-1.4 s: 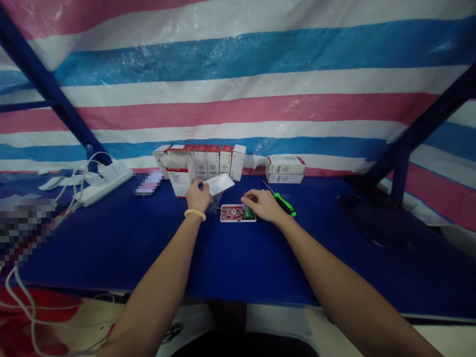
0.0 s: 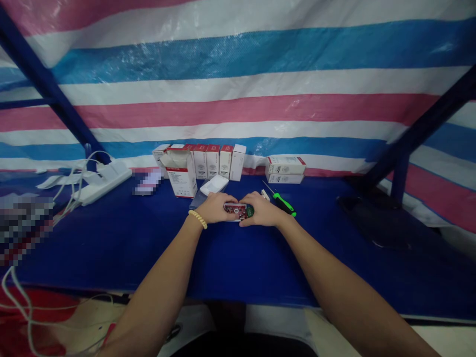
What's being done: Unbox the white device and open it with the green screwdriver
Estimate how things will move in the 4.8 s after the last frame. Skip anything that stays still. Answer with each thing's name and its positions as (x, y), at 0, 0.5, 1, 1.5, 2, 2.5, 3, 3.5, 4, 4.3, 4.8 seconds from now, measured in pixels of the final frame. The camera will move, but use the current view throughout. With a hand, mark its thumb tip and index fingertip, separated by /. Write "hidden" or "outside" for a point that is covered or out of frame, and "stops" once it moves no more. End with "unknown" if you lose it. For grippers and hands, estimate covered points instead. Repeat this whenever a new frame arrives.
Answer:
white device body with red circuit board: (238, 211) (242, 213) (243, 211) (236, 205) (242, 209) (243, 209) (242, 209) (245, 212) (247, 212) stops
green and black screwdriver: (280, 200) (280, 200) (272, 174) (282, 177) (275, 180) (276, 181) (275, 181) (267, 182) (239, 179) stops
left hand: (239, 216)/(239, 204) (241, 226)/(240, 200) (236, 222)/(237, 187) (233, 212)/(233, 186) (237, 218)/(238, 188) (237, 218)/(239, 189) (236, 218)/(238, 192) (237, 222)/(239, 195) (239, 226)/(241, 206) stops
right hand: (240, 227)/(237, 208) (276, 199)/(282, 198) (272, 177)/(279, 174) (291, 162)/(295, 171) (280, 165)/(283, 166) (275, 170)/(281, 167) (278, 169)/(281, 166) (265, 174)/(271, 165) (236, 173)/(237, 165) (231, 155)/(240, 165) (239, 167)/(236, 164)

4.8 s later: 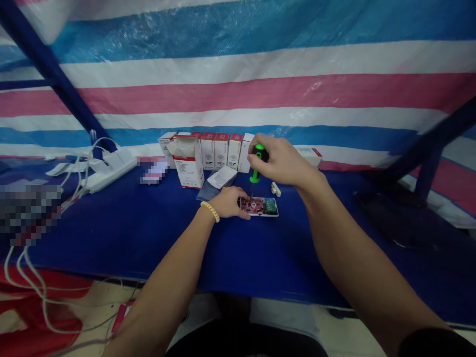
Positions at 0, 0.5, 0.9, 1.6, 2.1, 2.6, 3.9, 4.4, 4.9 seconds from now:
right hand: (252, 156)/(248, 152) (255, 146)/(257, 150) (261, 153)/(258, 143) (255, 153)/(253, 145) (248, 149)/(251, 139) (249, 147)/(246, 140) (250, 155)/(248, 145) (250, 159)/(244, 147) (253, 154)/(249, 146)

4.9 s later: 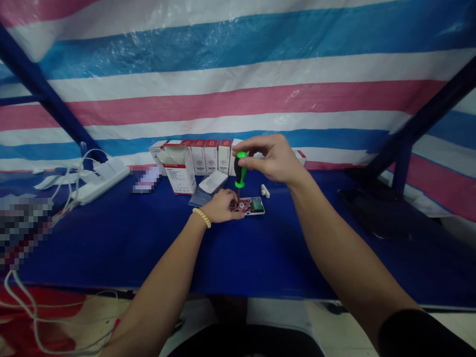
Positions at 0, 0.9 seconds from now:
left hand: (243, 215)/(238, 205) (239, 207)/(238, 205)

